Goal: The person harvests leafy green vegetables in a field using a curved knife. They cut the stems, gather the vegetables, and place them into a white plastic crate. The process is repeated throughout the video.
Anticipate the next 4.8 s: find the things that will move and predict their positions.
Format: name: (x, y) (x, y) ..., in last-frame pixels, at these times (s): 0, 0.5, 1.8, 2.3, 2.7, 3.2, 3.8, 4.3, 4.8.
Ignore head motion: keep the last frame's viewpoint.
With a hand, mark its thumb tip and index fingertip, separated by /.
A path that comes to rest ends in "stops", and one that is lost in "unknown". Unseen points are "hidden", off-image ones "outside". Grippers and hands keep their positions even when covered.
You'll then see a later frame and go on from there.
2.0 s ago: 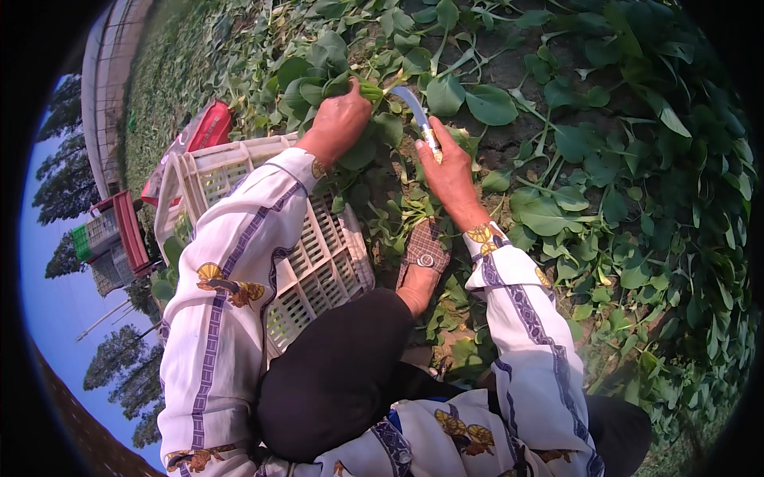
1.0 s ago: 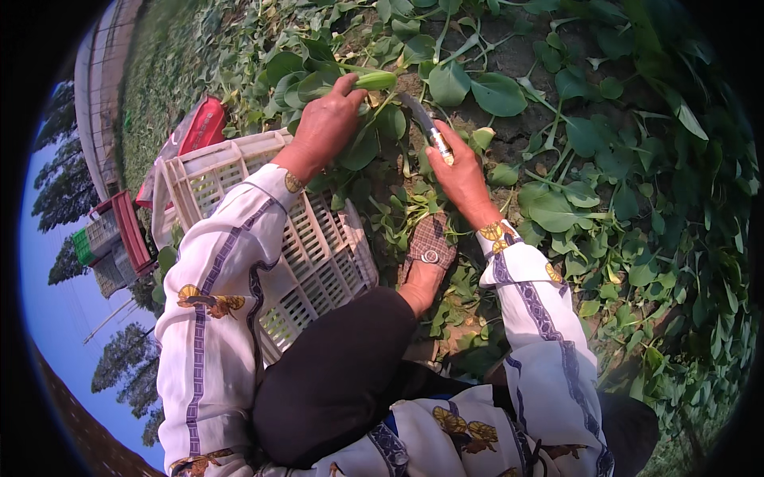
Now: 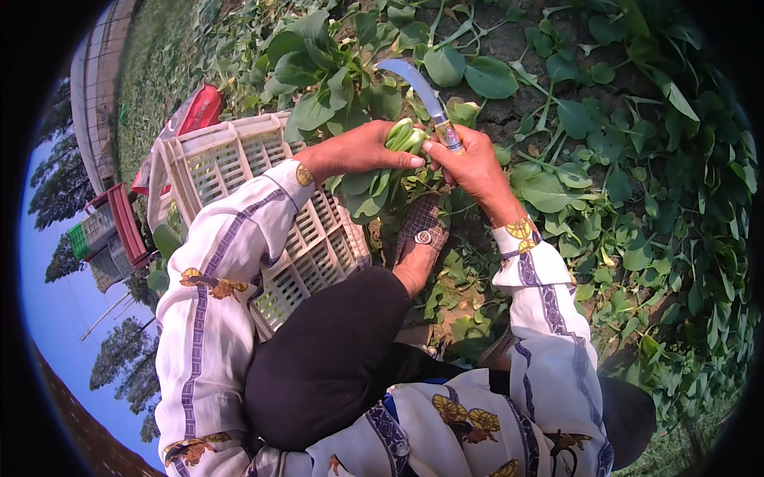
curved harvesting knife: (433, 107) (443, 61) (454, 57) (471, 107) (448, 134) (456, 146) (433, 121) (360, 87) (351, 84)
bunch of bok choy: (388, 157) (377, 64) (367, 111) (386, 148) (373, 126) (394, 145) (381, 196) (296, 110) (288, 102)
left hand: (419, 164)/(428, 141) (385, 75)/(386, 58) (387, 117)/(398, 88) (413, 155)/(414, 146) (391, 125)/(390, 113) (420, 147)/(421, 136) (400, 215)/(399, 202) (291, 104)/(294, 100) (285, 102)/(287, 100)
right hand: (426, 146)/(428, 145) (441, 85)/(440, 80) (431, 88)/(430, 85) (456, 144)/(459, 136) (452, 171)/(466, 140) (460, 170)/(471, 143) (438, 161)/(444, 165) (357, 102)/(366, 84) (352, 99)/(360, 80)

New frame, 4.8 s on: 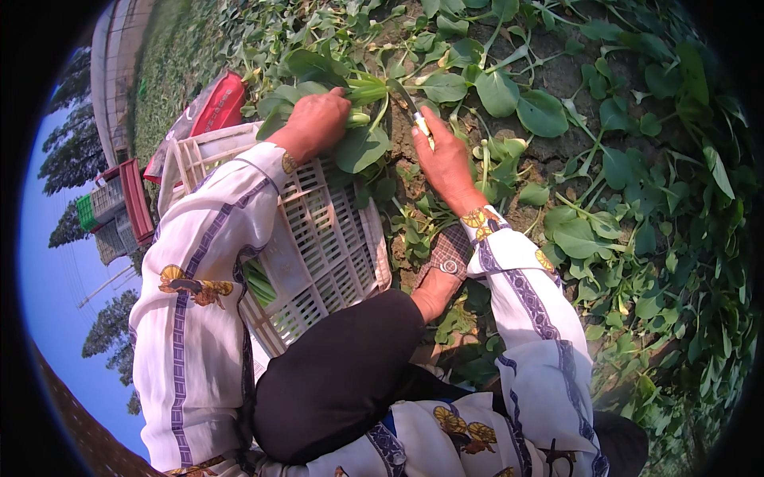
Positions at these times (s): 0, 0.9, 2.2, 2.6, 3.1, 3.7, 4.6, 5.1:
curved harvesting knife: (414, 112) (528, 148) outside (750, 294) hidden hidden (728, 377) hidden
bunch of bok choy: (334, 119) (402, 171) outside hidden hidden hidden (685, 409) hidden
left hand: (331, 119)/(333, 117) (388, 206)/(418, 169) outside unknown
right hand: (414, 132)/(424, 109) (501, 189)/(502, 150) outside (746, 301)/(747, 292) unknown

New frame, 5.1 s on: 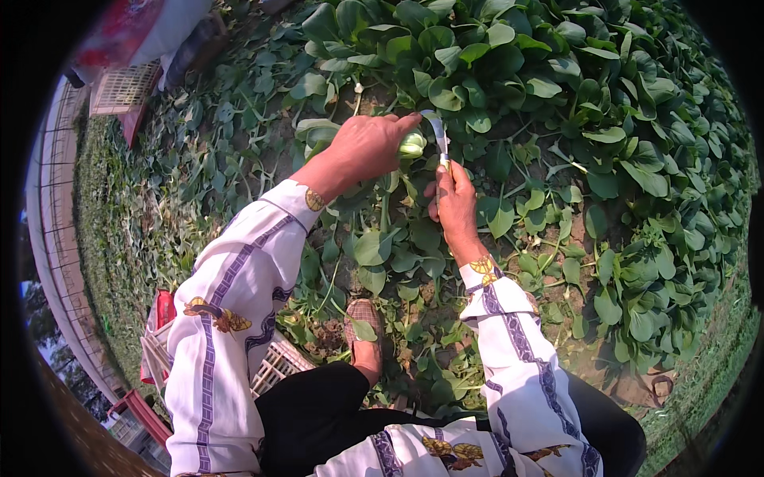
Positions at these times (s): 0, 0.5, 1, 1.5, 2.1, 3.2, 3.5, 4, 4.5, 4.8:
curved harvesting knife: (443, 145) (429, 125) (423, 132) (444, 163) (346, 318) (472, 119) (448, 132) (458, 112) (426, 121) (408, 123)
bunch of bok choy: (370, 143) (361, 124) (368, 120) (365, 237) (315, 352) (387, 106) (379, 104) (396, 111) (375, 110) (365, 120)
left hand: (394, 154)/(418, 116) (382, 136)/(389, 94) (390, 126)/(395, 96) (379, 245)/(387, 188) (328, 338)/(342, 327) (412, 117)/(435, 87) (394, 117)/(396, 71) (408, 117)/(424, 86) (384, 118)/(386, 90) (373, 128)/(373, 95)
right hand: (440, 167)/(433, 171) (426, 140)/(423, 143) (423, 143)/(418, 151) (423, 190)/(420, 179) (351, 351)/(352, 342) (462, 128)/(467, 127) (439, 144)/(447, 132) (453, 128)/(456, 121) (422, 129)/(422, 127) (407, 134)/(406, 141)

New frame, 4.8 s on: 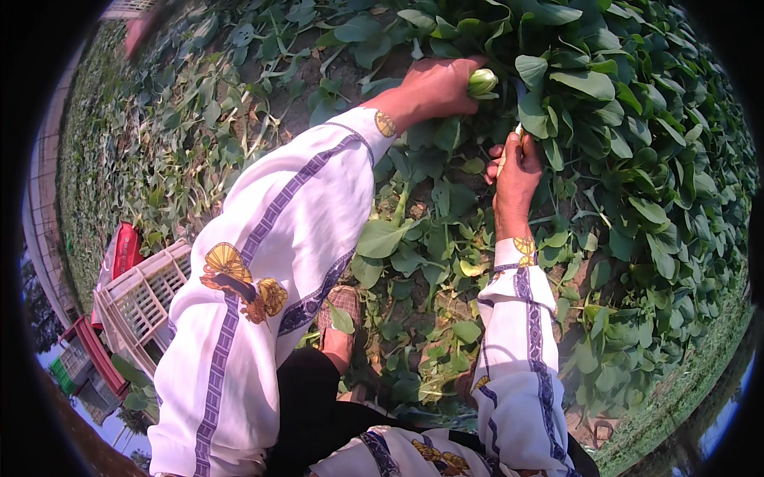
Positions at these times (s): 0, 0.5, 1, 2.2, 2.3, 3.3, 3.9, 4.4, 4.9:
curved harvesting knife: (519, 123) (525, 142) (544, 203) (389, 359) (394, 354) (494, 159) (513, 87) (483, 53) (495, 84)
bunch of bok choy: (463, 93) (467, 94) (413, 266) (349, 393) (350, 391) (358, 214) (417, 32) (389, 33) (384, 49)
left hand: (473, 108)/(486, 67) (481, 114)/(489, 67) (426, 300)/(465, 216) (367, 384)/(382, 349) (366, 379)/(382, 352) (374, 229)/(406, 147) (414, 50)/outside (395, 51)/(403, 12) (402, 76)/(403, 18)
right hand: (513, 135)/(507, 142) (518, 155)/(518, 144) (510, 245)/(502, 234) (396, 394)/(396, 378) (384, 387)/(387, 374) (483, 197)/(502, 168) (512, 103)/(512, 93) (475, 62)/(481, 47) (488, 103)/(495, 90)

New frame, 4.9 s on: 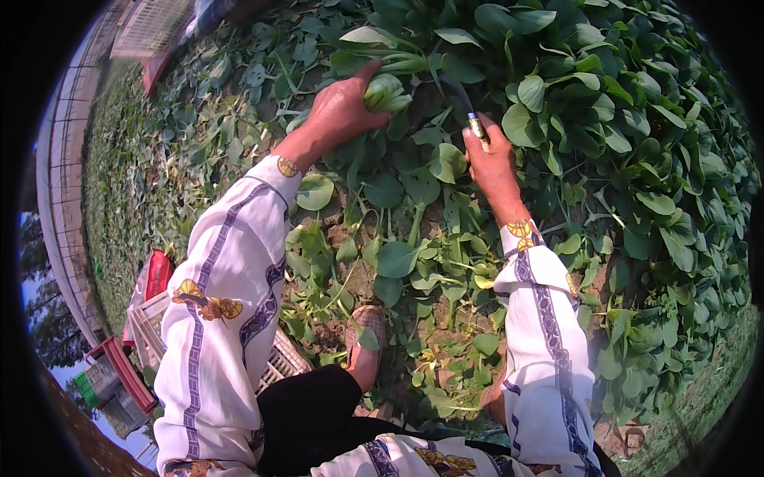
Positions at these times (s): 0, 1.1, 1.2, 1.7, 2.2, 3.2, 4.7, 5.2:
curved harvesting knife: (470, 113) outside outside outside outside outside outside outside
bunch of bok choy: (370, 99) (328, 378) (323, 385) (334, 361) (350, 371) (270, 466) (192, 401) (190, 398)
left hand: (387, 121)/(382, 68) outside outside outside/(314, 475) outside outside (190, 476)/(166, 456) (197, 470)/(180, 465)
right hand: (464, 133)/(474, 117) outside outside outside outside outside outside outside

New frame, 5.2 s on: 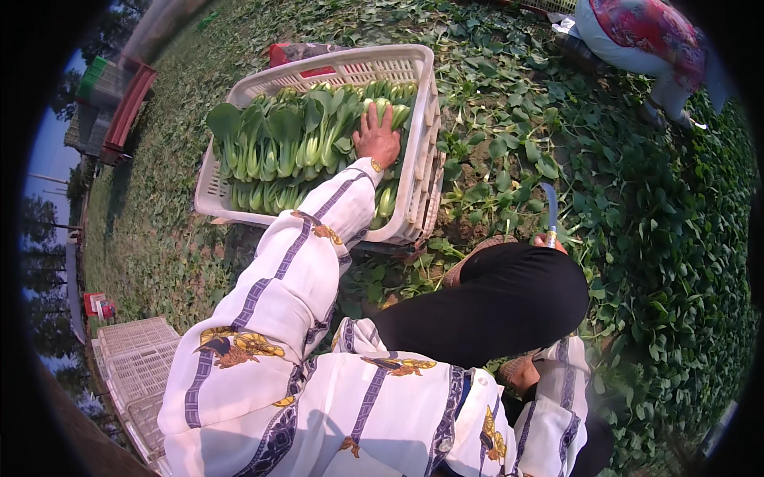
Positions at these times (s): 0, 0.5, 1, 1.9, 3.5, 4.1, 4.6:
curved harvesting knife: (553, 219) (484, 131) (460, 88) (585, 141) (572, 127) (663, 252) (513, 388)
bunch of bok choy: (382, 119) (382, 119) (382, 119) (540, 130) (561, 122) (582, 113) (582, 113)
white plastic crate: (322, 145) (322, 145) (349, 130) (465, 152) (501, 124) stops
left hand: (397, 136)/(390, 106) (243, 152)/(217, 137) (262, 171)/(268, 174) (384, 184)/(382, 183) (548, 111)/(561, 109) (553, 96)/(568, 90) (599, 228)/(615, 235)
right hand: (536, 237)/(538, 236) (480, 166)/(486, 168) (456, 115)/(468, 113) (586, 167)/(590, 171) (545, 128)/(548, 133) (632, 240)/(630, 239) (506, 386)/(501, 385)

